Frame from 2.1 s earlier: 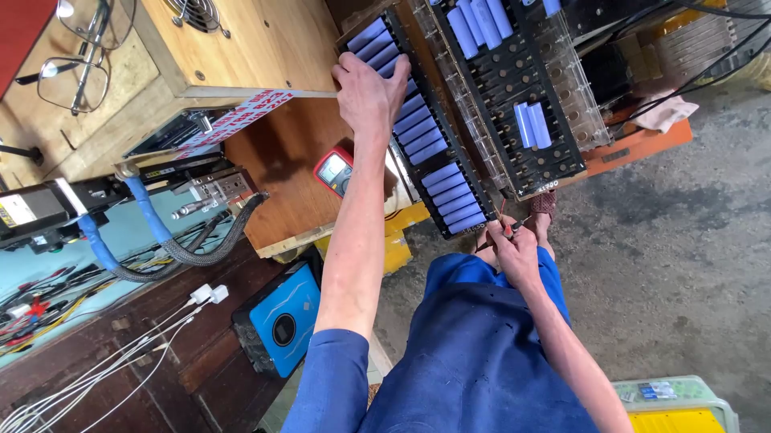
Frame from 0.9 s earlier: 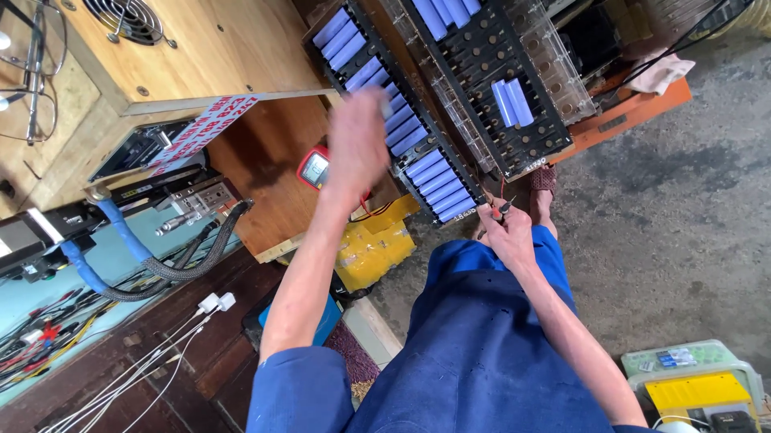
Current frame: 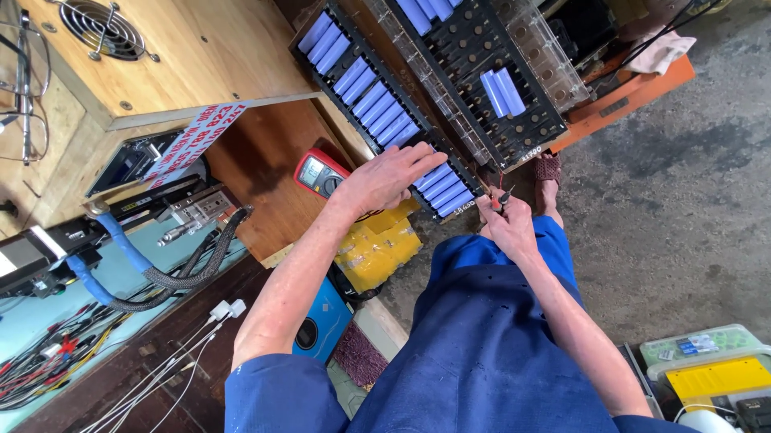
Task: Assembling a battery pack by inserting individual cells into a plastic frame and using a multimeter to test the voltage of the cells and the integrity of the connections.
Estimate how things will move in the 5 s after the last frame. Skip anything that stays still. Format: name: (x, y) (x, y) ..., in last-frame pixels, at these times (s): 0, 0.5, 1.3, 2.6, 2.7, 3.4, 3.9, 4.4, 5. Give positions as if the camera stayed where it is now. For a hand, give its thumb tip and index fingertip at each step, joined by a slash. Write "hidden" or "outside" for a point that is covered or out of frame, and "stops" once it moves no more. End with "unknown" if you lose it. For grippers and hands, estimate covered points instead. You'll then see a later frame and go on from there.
black multimeter probe: (505, 197) (512, 207) (513, 181) (513, 191) (505, 195) stops
purple battery cell: (408, 162) (427, 192) (429, 168) hidden hidden hidden hidden hidden hidden
purple battery cell: (440, 185) (440, 185) (470, 180) (453, 196) (464, 186) (338, 52) (336, 60) stops
left hand: (406, 194)/(446, 157) (424, 203)/(442, 188) (436, 174)/(437, 152) (438, 221)/(463, 169) (453, 200)/(471, 165) (337, 91)/(353, 40) (326, 91)/(356, 45) (396, 200)/(445, 170) (398, 208)/(441, 176)
right hand: (485, 196)/(483, 217) (488, 199)/(496, 193) (478, 174)/(473, 166) (465, 184)/(464, 175) (452, 186)/(454, 173) (480, 194)/(474, 206) (478, 193)/(477, 212) stops

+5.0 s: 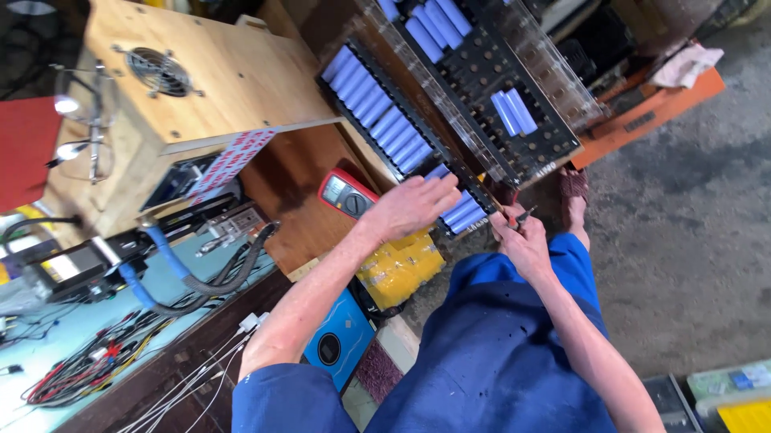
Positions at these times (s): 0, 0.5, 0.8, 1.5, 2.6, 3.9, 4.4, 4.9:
purple battery cell: (453, 196) (387, 170) (388, 161) (391, 143) hidden (390, 126) hidden hidden
purple battery cell: (392, 129) (392, 129) (392, 129) (394, 130) (443, 197) (439, 202) stops
left hand: (417, 224)/(458, 193) (397, 169)/(408, 156) (370, 157)/(406, 115) (389, 164)/(397, 132) (429, 216)/(463, 189) (376, 145)/(407, 116) (371, 168)/(403, 118) (402, 82)/(348, 68)
right hand: (493, 212)/(492, 229) (497, 215)/(493, 231) (498, 213)/(495, 231) (498, 217)/(497, 237) (497, 216)/(497, 238) (494, 212)/(509, 237) (493, 214)/(506, 239) (491, 217)/(498, 238)

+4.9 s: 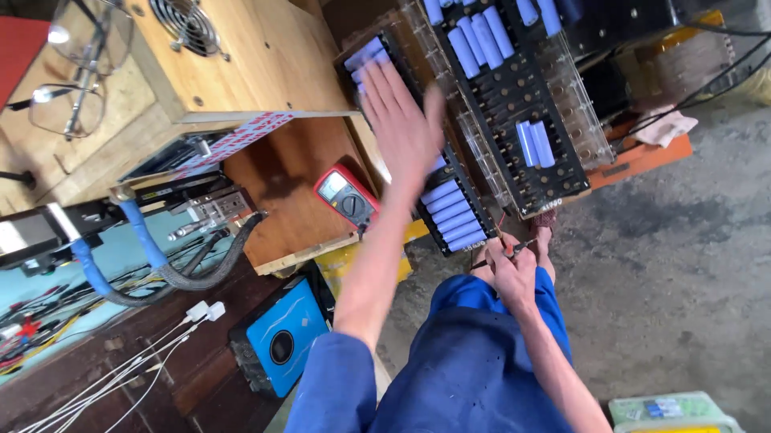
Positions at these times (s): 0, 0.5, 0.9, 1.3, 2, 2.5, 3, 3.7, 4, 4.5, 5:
black plastic battery frame with cells: (424, 147) (422, 142) (408, 133) (408, 133) (408, 133) (410, 136) (429, 172) stops
red multimeter probe: (505, 245) (499, 250) (505, 242) (504, 273) (382, 250) (386, 144) (357, 179) (365, 118) stops
black multimeter probe: (518, 249) (511, 249) (515, 243) (497, 280) (424, 232) (440, 153) (481, 145) (428, 76) stops
left hand: (437, 88)/(383, 61) (431, 43)/(365, 14) (496, 196)/(448, 151) (476, 288)/(468, 259) (368, 246)/(390, 253) (396, 156)/(388, 150) (368, 191)/(363, 178) (371, 134)/(369, 129) (371, 135)/(370, 128) (369, 135)/(370, 125) (365, 136)/(369, 125)
right hand: (494, 240)/(499, 262) (483, 235)/(480, 254) (487, 239)/(487, 254) (479, 279)/(470, 274) (426, 239)/(418, 224) (443, 169)/(443, 176) (486, 162)/(489, 150) (438, 83)/(438, 74) stops

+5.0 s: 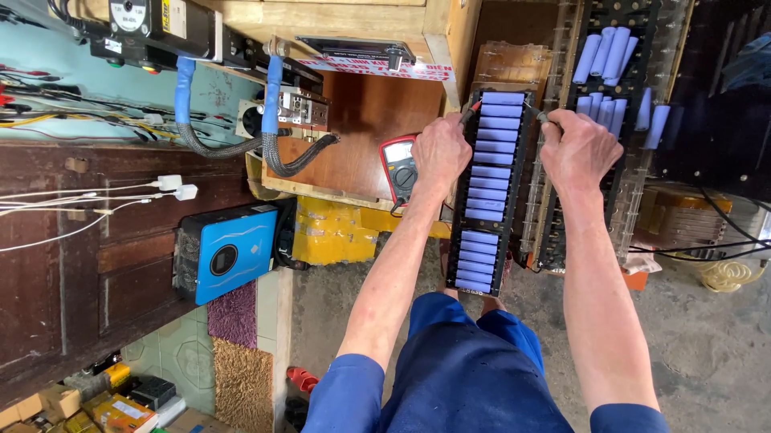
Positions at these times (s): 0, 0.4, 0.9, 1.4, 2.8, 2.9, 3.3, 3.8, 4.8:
red multimeter probe: (469, 115) (467, 114) (469, 124) (468, 124) (537, 179) (519, 192) (493, 214) (507, 231) (475, 251)
black multimeter probe: (542, 118) (543, 120) (540, 129) (541, 130) (550, 176) (529, 193) (499, 215) (518, 234) (479, 257)
purple battery cell: (502, 99) (502, 99) (502, 99) (502, 99) (502, 99) (502, 99) (505, 97) (499, 131) (419, 259)
left hand: (458, 130)/(463, 122) (457, 132)/(460, 126) (458, 143)/(460, 135) (454, 144)/(457, 137) (509, 114)/(490, 97) (525, 97)/(492, 82) (521, 91)/(499, 87) (504, 144)/(516, 134) (420, 262)/(416, 226)
right hand: (547, 127)/(548, 120) (548, 128)/(548, 122) (545, 140)/(547, 135) (551, 135)/(548, 131) (544, 182)/(537, 181) (522, 201)/(520, 198) (493, 227)/(486, 227) (504, 235)/(500, 231) (478, 266)/(480, 239)

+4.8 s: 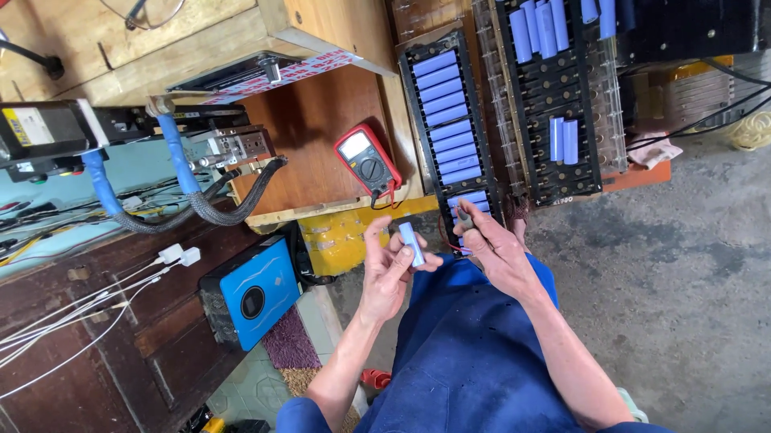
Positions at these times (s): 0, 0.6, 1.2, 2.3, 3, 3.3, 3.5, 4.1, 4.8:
red multimeter probe: (461, 216) (463, 239) (465, 246) (469, 242) (485, 252) (492, 258) (492, 259) (488, 267) (522, 251)
black multimeter probe: (467, 221) (449, 242) (477, 245) (449, 274) (481, 287) (488, 291) (488, 293) (495, 259) (530, 250)
purple battery cell: (411, 244) (415, 239) (433, 272) (434, 250) (465, 261) (475, 265) (474, 266) (483, 227) (441, 40)
left hand: (409, 250)/(392, 215) (426, 248)/(429, 233) (438, 275)/(437, 245) (429, 235)/(427, 232) (466, 250)/(458, 242) (476, 254)/(469, 245) (476, 254)/(468, 247) (488, 239)/(496, 215) (431, 55)/(463, 28)
right hand: (469, 231)/(462, 202) (458, 241)/(452, 238) (461, 246)/(455, 241) (457, 274)/(439, 254) (487, 284)/(480, 267) (495, 289)/(490, 272) (496, 290)/(489, 273) (490, 261)/(488, 266) (516, 246)/(514, 266)

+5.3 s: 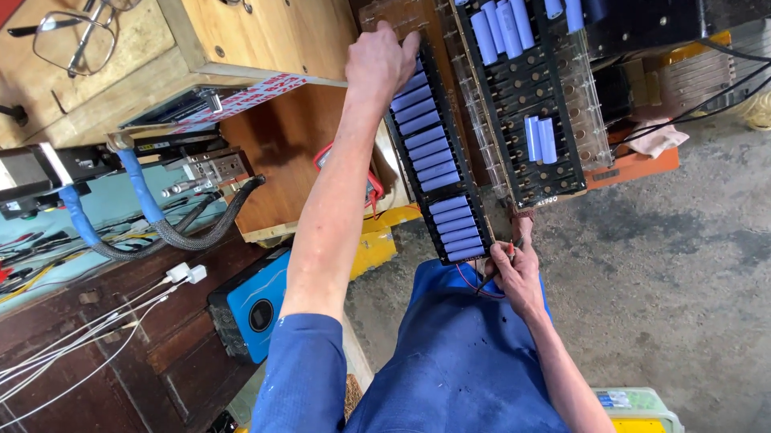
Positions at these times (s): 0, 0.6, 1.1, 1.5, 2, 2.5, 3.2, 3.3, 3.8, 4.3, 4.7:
red multimeter probe: (506, 254) (510, 252) (511, 251) (510, 251) (508, 251) (508, 251) (507, 248) (508, 250) (511, 250) (517, 263) (506, 272)
black multimeter probe: (516, 251) (519, 248) (522, 246) (521, 246) (520, 246) (517, 245) (517, 245) (517, 247) (521, 243) (528, 253) (492, 259)
purple battery cell: (412, 99) (412, 99) (412, 99) (412, 99) (412, 99) (412, 99) (412, 99) (412, 99) (421, 95) (435, 151) (467, 278)
left hand: (412, 32)/(387, 40) (419, 40)/(399, 35) (408, 42)/(401, 43) (421, 40)/(393, 15) (415, 185)/(415, 178) (425, 99)/(385, 98) (425, 70)/(377, 81) (424, 74)/(382, 76) (425, 96)/(421, 95) (446, 163)/(450, 134) (474, 282)/(481, 248)
right hand: (496, 245)/(491, 258) (497, 244)/(494, 258) (497, 245)/(494, 265) (497, 245)/(494, 266) (493, 243)/(487, 271) (494, 245)/(487, 255) (494, 246)/(490, 255) (494, 246)/(493, 274) (498, 247)/(499, 274) (508, 262)/(535, 228) (495, 259)/(499, 247)

